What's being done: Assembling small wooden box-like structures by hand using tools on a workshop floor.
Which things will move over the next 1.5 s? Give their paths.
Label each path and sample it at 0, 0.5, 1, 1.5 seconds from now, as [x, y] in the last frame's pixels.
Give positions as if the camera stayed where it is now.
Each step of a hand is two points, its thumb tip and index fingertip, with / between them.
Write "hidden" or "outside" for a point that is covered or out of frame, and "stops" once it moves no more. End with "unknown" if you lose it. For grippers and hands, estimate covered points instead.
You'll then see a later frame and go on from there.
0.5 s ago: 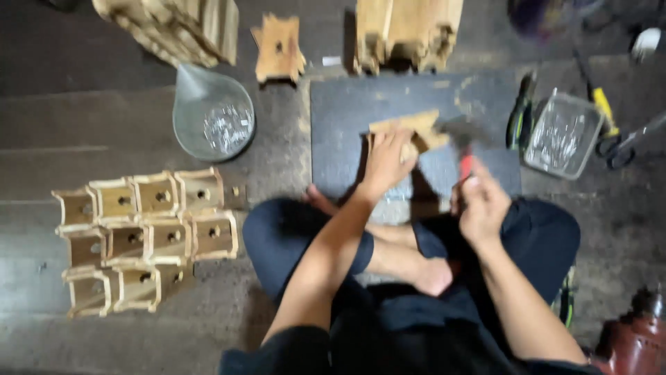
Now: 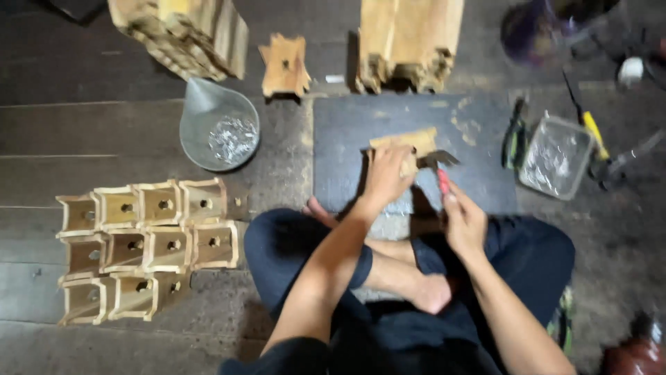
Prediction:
red-handled claw hammer: [441, 177] [436, 187] [464, 185] [455, 203]
partly assembled wooden box: [406, 149] [409, 152] [407, 163] [403, 152]
left hand: [415, 178]/[414, 151] [412, 174]/[413, 149] [398, 177]/[409, 170] [415, 195]/[425, 171]
right hand: [454, 201]/[453, 187] [449, 199]/[443, 194] [468, 199]/[470, 183] [531, 165]/[532, 160]

